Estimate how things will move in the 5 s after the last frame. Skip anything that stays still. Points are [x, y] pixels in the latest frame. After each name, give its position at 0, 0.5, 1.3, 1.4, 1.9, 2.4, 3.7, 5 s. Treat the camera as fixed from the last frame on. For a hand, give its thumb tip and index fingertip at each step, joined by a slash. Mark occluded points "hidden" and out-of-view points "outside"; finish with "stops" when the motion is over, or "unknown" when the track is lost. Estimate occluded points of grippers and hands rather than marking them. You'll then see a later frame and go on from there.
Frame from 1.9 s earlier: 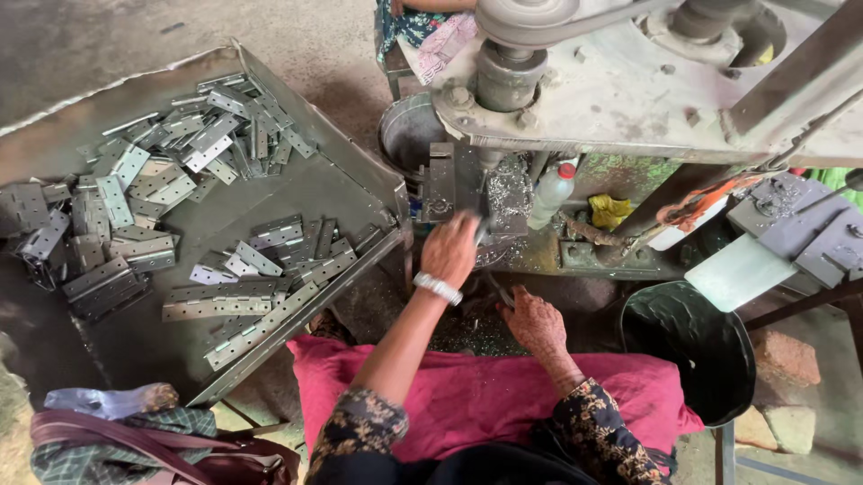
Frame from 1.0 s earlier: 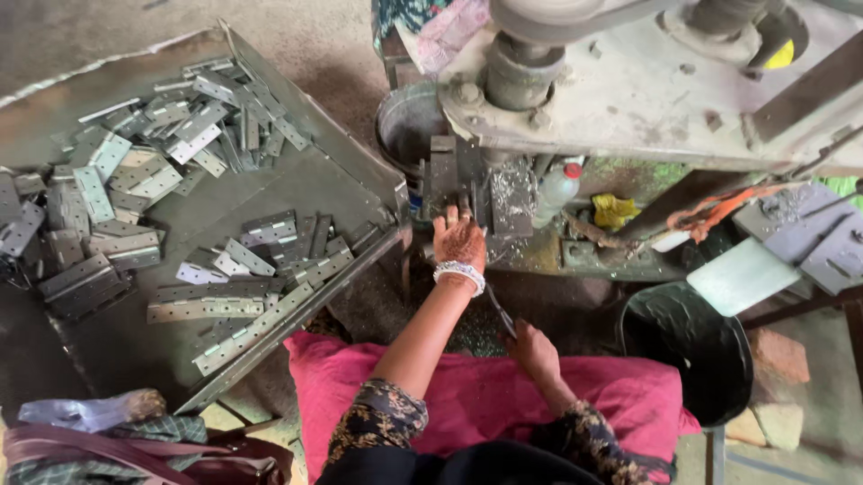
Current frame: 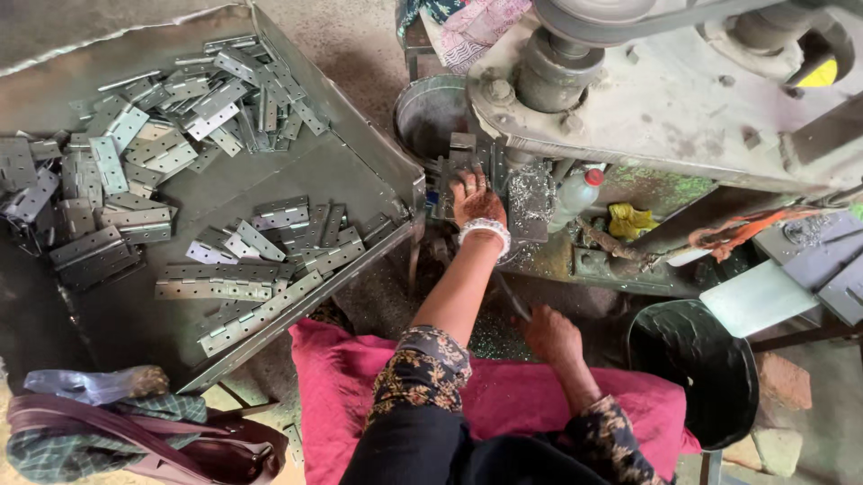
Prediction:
steel hinge pair: [325, 225] [330, 224] [361, 217] [415, 221] [477, 196] [480, 188] [484, 156] [480, 186]
left hand: [488, 207]/[479, 191] [349, 238]/[331, 223] [354, 220]/[341, 203] [407, 227]/[397, 201] [482, 241]/[476, 230] [488, 229]/[480, 217] [492, 189]/[487, 176] [493, 222]/[483, 211]
right hand: [512, 324]/[535, 323] [518, 317]/[535, 315] [511, 313]/[530, 306] [509, 313]/[531, 308] [506, 309]/[530, 305] [514, 319]/[531, 321] stops

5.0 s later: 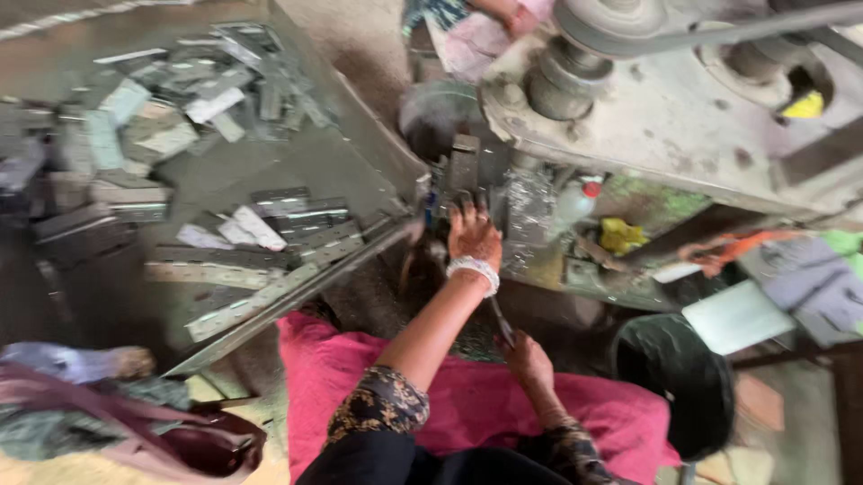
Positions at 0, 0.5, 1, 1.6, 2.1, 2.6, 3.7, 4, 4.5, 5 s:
bent metal lever handle: [502, 322] [504, 317] [510, 303] [508, 306] [537, 281] [557, 267] [512, 301] [509, 315] [503, 293] [510, 305]
steel hinge pair: [480, 195] [482, 187] [480, 168] hidden hidden hidden hidden hidden hidden hidden
steel hinge pair: [330, 244] [330, 244] [330, 244] [340, 237] [406, 251] [493, 226] [479, 181] [481, 174] [482, 207] [485, 197]
left hand: [491, 231]/[481, 220] [488, 221]/[484, 211] [485, 214]/[487, 193] [337, 236]/[335, 209] [395, 257]/[387, 238] [502, 255]/[499, 241] [484, 221]/[481, 205] [486, 212]/[486, 190] [496, 249]/[478, 217] [499, 231]/[500, 225]
right hand: [499, 335]/[515, 337] [495, 336]/[510, 336] [504, 322]/[523, 323] [508, 334]/[511, 325] [433, 285]/[445, 263] [523, 279]/[529, 277] [505, 330]/[526, 329] [504, 327]/[519, 329] [507, 317]/[525, 304] [503, 317]/[522, 302]

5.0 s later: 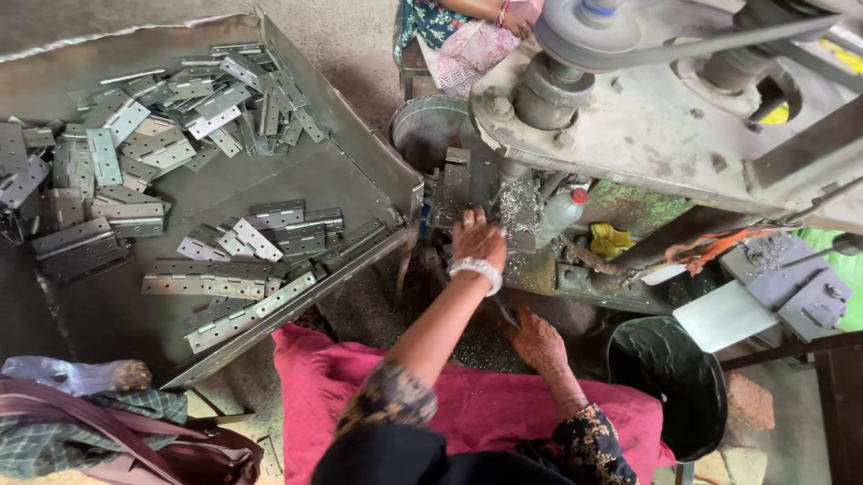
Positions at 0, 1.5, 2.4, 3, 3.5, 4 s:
steel hinge pair: [479, 206] [474, 188] hidden hidden hidden hidden
steel hinge pair: [311, 229] [311, 229] [320, 231] [318, 227] [392, 239] [476, 207]
left hand: [492, 238]/[493, 233] [481, 231]/[478, 218] [324, 266]/[317, 217] [322, 238]/[315, 220] [371, 223]/[375, 215] [483, 254]/[469, 241]
right hand: [499, 323]/[518, 308] [503, 338]/[519, 339] [500, 327]/[519, 321] [495, 316]/[512, 312] stops

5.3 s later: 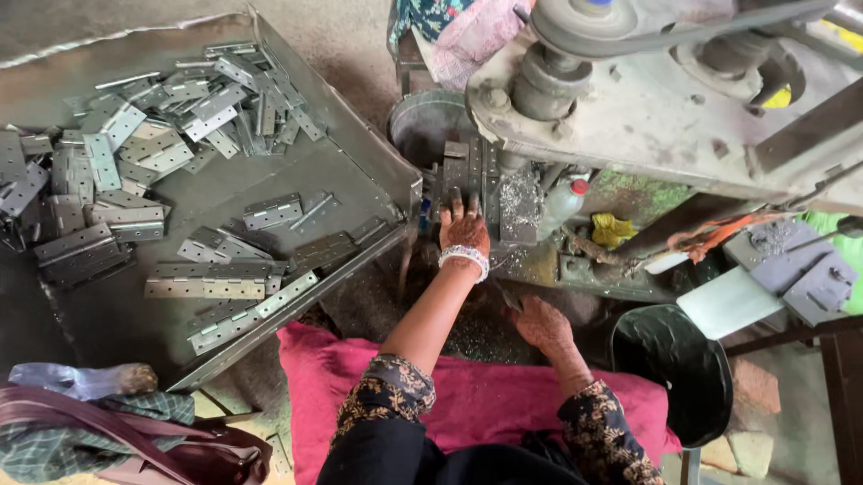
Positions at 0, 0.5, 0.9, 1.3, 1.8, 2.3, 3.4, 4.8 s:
bent metal lever handle: [508, 298] [503, 318] [504, 314] [501, 313] [504, 291] [504, 292] [511, 301] [507, 302]
steel hinge pair: [475, 186] [474, 191] [476, 178] [478, 169] [483, 247] [476, 222] [473, 177] hidden
left hand: [479, 229]/[477, 216] [476, 231]/[477, 212] [477, 219]/[473, 205] [479, 207]/[475, 191] [473, 261]/[476, 245] [487, 245]/[475, 230] [484, 221]/[476, 212] [347, 250]/[339, 219]
right hand: [507, 317]/[524, 321] [504, 326]/[518, 328] [504, 327]/[520, 325] [509, 327]/[523, 324] [516, 308]/[522, 295] [512, 311]/[524, 294] [505, 326]/[524, 326] [509, 317]/[526, 316]

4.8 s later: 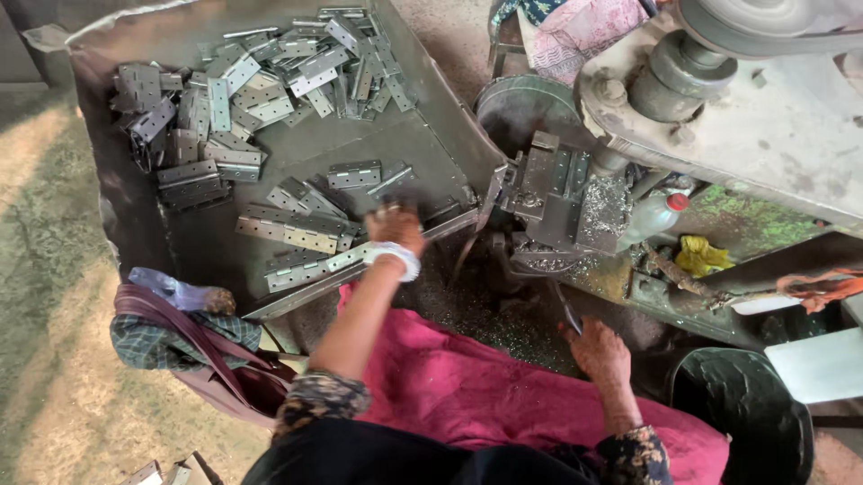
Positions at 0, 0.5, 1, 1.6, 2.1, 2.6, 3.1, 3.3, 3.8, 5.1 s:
bent metal lever handle: [566, 310] [555, 296] [563, 306] [556, 326] [555, 325] [559, 323] [568, 309] [565, 309] [556, 329] [559, 329]
steel hinge pair: [387, 220] [498, 215] [554, 196] [558, 182] [556, 183] [559, 171] [587, 202] [551, 209] [554, 199] [553, 175]
left hand: [416, 226]/[414, 194] [497, 202]/[474, 204] [562, 246]/[546, 224] [562, 227]/[558, 205] [557, 218]/[557, 199] [558, 216]/[555, 204] [592, 215]/[594, 204] [561, 233]/[556, 222] [559, 236]/[556, 229] [554, 216]/[555, 203]
right hand: [566, 325]/[584, 328] [563, 317]/[570, 307] [559, 321]/[577, 311] [555, 334]/[573, 333] [551, 338]/[570, 340] [551, 340]/[573, 340] [559, 319]/[577, 309] [553, 321]/[575, 307] [547, 340]/[564, 341] [553, 347]/[567, 343]

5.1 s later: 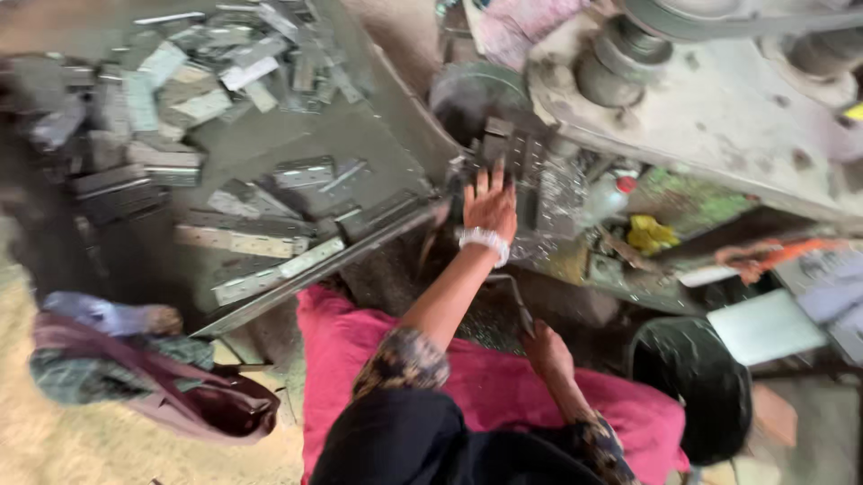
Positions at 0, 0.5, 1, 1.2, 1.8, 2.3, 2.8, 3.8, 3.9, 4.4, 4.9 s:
bent metal lever handle: [523, 313] [530, 297] [526, 291] [522, 291] [522, 295] [522, 296] [522, 286] [521, 308] [521, 307] [526, 296] [527, 284]
steel hinge pair: [391, 209] [391, 209] [389, 191] [388, 188] [491, 218] [546, 202] [535, 175] [524, 156] [526, 161] [525, 153] [526, 191]
left hand: [512, 203]/[511, 190] [398, 194]/[384, 163] [404, 197]/[381, 172] [389, 202]/[369, 181] [437, 216]/[442, 205] [533, 237]/[528, 206] [518, 220]/[504, 205] [509, 206]/[510, 188] [514, 204]/[512, 183] [516, 200]/[514, 182] [515, 225]/[505, 198]
right hand: [519, 330]/[532, 325] [526, 316]/[545, 307] [520, 309]/[540, 302] [517, 308]/[537, 301] [516, 311]/[537, 307] [515, 310]/[533, 299] [518, 303]/[539, 297] [522, 320]/[540, 319] [520, 320]/[539, 320] [522, 320]/[538, 318] [526, 300]/[546, 292]

